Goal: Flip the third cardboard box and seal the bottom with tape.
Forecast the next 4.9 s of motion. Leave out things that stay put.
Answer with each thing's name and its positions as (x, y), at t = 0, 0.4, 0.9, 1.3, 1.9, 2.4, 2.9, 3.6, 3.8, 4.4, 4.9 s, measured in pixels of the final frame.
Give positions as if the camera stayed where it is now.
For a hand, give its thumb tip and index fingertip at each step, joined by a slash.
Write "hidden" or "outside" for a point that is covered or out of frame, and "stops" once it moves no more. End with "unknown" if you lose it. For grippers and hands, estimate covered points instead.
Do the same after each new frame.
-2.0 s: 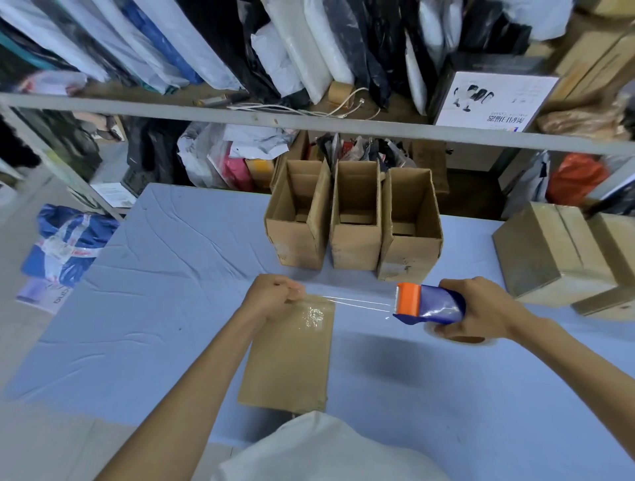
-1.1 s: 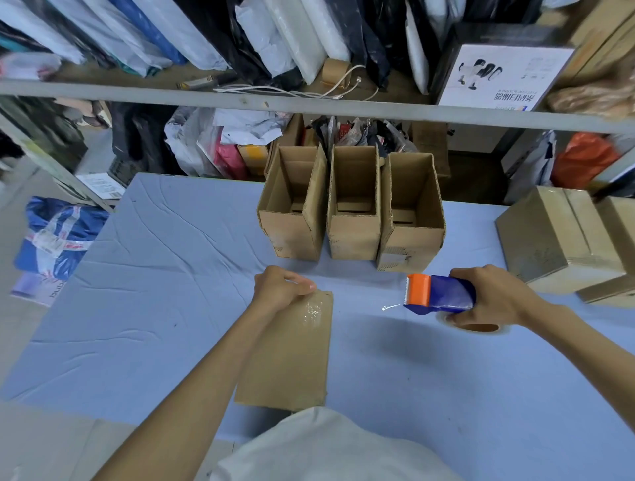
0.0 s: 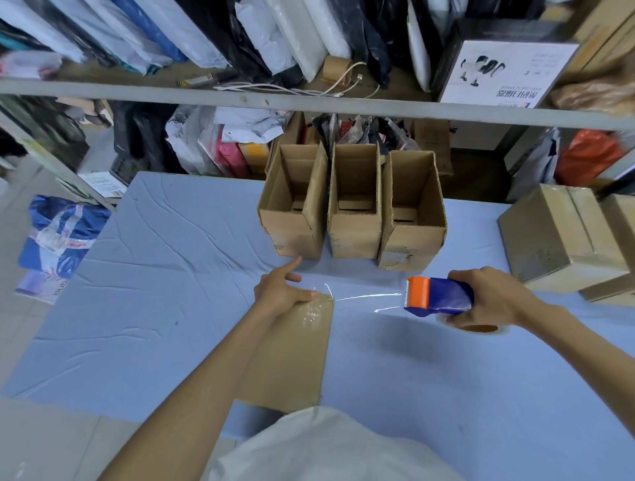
closed cardboard box: (289, 355) (291, 351) (333, 334) (331, 341) (298, 335) (297, 335) stops
orange and blue tape dispenser: (444, 300) (445, 302) (434, 288) (423, 297) (380, 297) (383, 299) (401, 313) (388, 311) (379, 307) (374, 298) (389, 317)
left hand: (318, 288)/(299, 254) (347, 325)/(292, 275) (342, 295)/(326, 262) (331, 306)/(325, 280) (309, 287)/(288, 265) (345, 309)/(288, 259) stops
right hand: (444, 319)/(440, 283) (443, 320)/(440, 284) (428, 305)/(428, 267) (418, 313)/(416, 272) (374, 312)/(378, 272) (379, 312)/(380, 277) (398, 330)/(402, 283) (379, 311)/(386, 279) (371, 309)/(380, 277) (371, 306)/(382, 278) (386, 338)/(383, 307)

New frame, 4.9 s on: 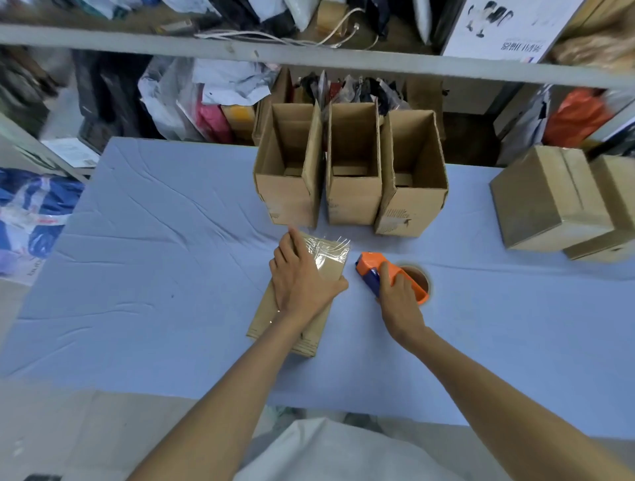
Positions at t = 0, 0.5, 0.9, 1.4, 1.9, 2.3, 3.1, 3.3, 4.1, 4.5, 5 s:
closed cardboard box: (299, 298) (298, 299) (328, 267) (334, 278) (336, 274) (334, 280) (335, 283) (333, 282) (334, 278) (333, 277) (337, 280)
orange and blue tape dispenser: (393, 280) (398, 302) stops
left hand: (347, 277)/(288, 227) (345, 267)/(278, 224) (308, 250)/(279, 220) (308, 243)/(305, 242) (310, 234)/(309, 234) (309, 236)/(306, 235) (310, 247)/(303, 224) (316, 242)/(305, 223) (298, 228)/(309, 210) (319, 238)/(307, 214) (319, 234)/(311, 211)
right hand: (386, 301)/(382, 271) (345, 256)/(345, 254) (353, 235)/(359, 216) (358, 242)/(360, 233) (363, 241)/(369, 236) (363, 238)/(366, 240) (368, 244)/(375, 234) (335, 239)/(371, 229) (362, 236)/(368, 231) (355, 236)/(373, 220) (357, 251)/(365, 230)

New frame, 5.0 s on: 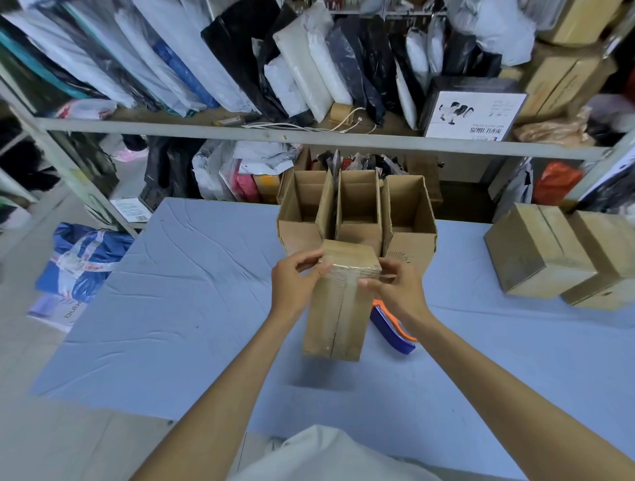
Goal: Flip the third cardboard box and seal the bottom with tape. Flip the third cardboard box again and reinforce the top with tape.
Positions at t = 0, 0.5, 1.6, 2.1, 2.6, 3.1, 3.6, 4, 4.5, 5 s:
closed cardboard box: (341, 301) (329, 311) (321, 313) (322, 305) (319, 301) (309, 300) stops
orange and blue tape dispenser: (394, 325) (394, 325) (394, 325) (394, 325) (394, 314) (385, 302) (381, 300) (374, 312) (363, 318) (389, 340)
left hand: (327, 261)/(321, 244) (306, 284)/(294, 279) (308, 327)/(288, 293) (320, 322)/(289, 293) (313, 318)/(284, 287) (331, 303)/(324, 267) (344, 293)/(356, 289) (335, 291)/(339, 292) (329, 310)/(329, 307) (303, 328)/(316, 328)
right hand: (358, 277)/(364, 261) (372, 272)/(378, 279) (334, 340)/(349, 301) (339, 329)/(354, 305) (391, 345)/(403, 325) (396, 332)/(393, 317) (396, 331)/(393, 306) (375, 345)/(374, 298) (359, 344)/(365, 307) (389, 365)/(393, 336)

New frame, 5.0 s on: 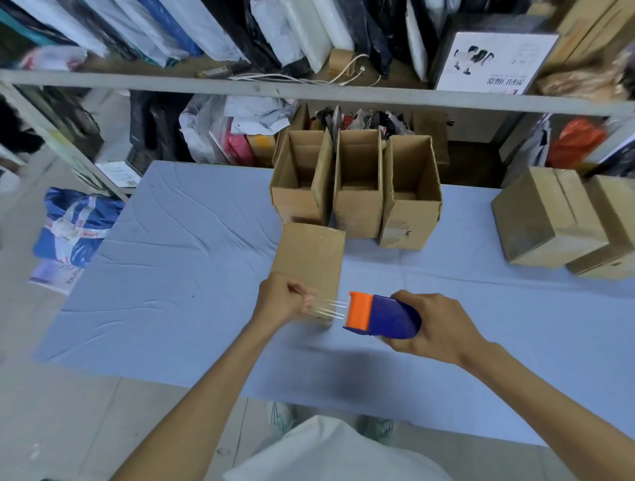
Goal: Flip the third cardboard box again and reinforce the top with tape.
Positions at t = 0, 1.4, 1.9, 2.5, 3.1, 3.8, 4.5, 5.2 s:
closed cardboard box: (307, 272) (305, 275) (305, 274) (306, 272) (307, 270) (308, 269) (328, 275) (309, 277)
orange and blue tape dispenser: (384, 316) (390, 327) (389, 326) (389, 323) (391, 321) (390, 323) (356, 318) (351, 317)
left hand: (297, 301)/(310, 302) (324, 309)/(295, 290) (326, 308)/(278, 284) (316, 305)/(280, 283) (327, 302)/(300, 259) (348, 295)/(274, 255) (318, 288)/(306, 260) (295, 303)/(284, 268)
right hand: (383, 340)/(390, 310) (389, 348)/(395, 316) (389, 347)/(395, 315) (390, 344)/(397, 313) (393, 341)/(395, 308) (388, 345)/(396, 311) (350, 335)/(363, 305) (352, 338)/(364, 306)

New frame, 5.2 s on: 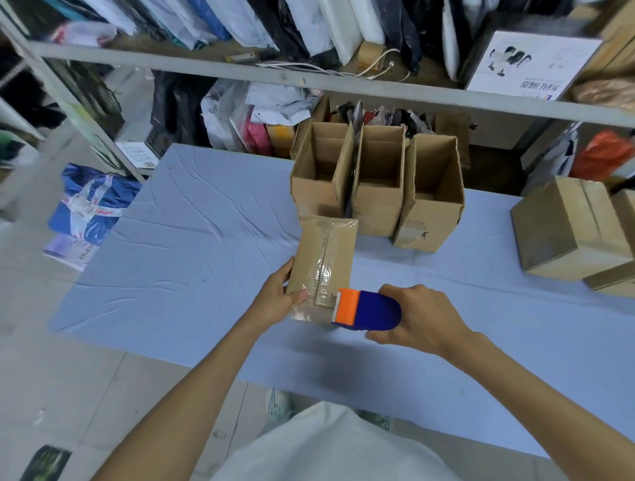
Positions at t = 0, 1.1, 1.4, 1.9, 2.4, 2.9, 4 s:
closed cardboard box: (322, 269) (323, 267) (323, 267) (325, 267) (325, 278) (327, 282) (338, 282)
orange and blue tape dispenser: (368, 310) (399, 283) (398, 299) (399, 307) stops
left hand: (309, 293)/(298, 258) (306, 293)/(297, 257) (307, 291)/(297, 256) (308, 289)/(299, 254) (315, 262)/(312, 277) (306, 247)/(300, 227) (319, 239)/(313, 233)
right hand: (366, 332)/(379, 302) (393, 322)/(408, 285) (412, 339)/(404, 301) (350, 301)/(358, 314) (342, 310)/(354, 282) (329, 319)/(348, 237) (366, 249)/(375, 236)

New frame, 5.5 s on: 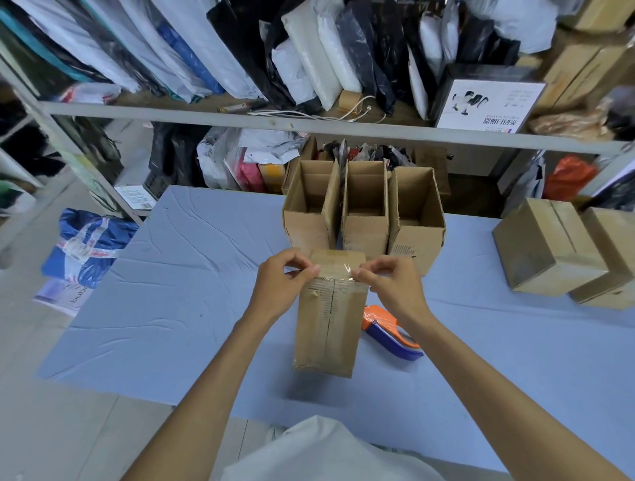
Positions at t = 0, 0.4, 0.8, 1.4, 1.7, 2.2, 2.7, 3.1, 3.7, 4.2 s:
closed cardboard box: (331, 313) (330, 315) (331, 315) (329, 313) (329, 311) (330, 310) (332, 307) (331, 305) (397, 299) (502, 289)
left hand: (316, 265)/(314, 268) (315, 264)/(314, 271) (317, 264)/(314, 270) (314, 261)/(322, 256) (319, 256)/(323, 258) (311, 262)/(321, 260) (317, 244)/(310, 242) (334, 308)/(308, 275) (393, 297)/(375, 254) (494, 292)/(472, 247)
right hand: (353, 269)/(358, 275) (353, 269)/(357, 275) (354, 269)/(359, 276) (351, 266)/(364, 261) (334, 262)/(360, 261) (345, 269)/(355, 262) (355, 262)/(348, 254) (335, 310)/(352, 276) (417, 300)/(415, 273) (532, 299)/(534, 276)

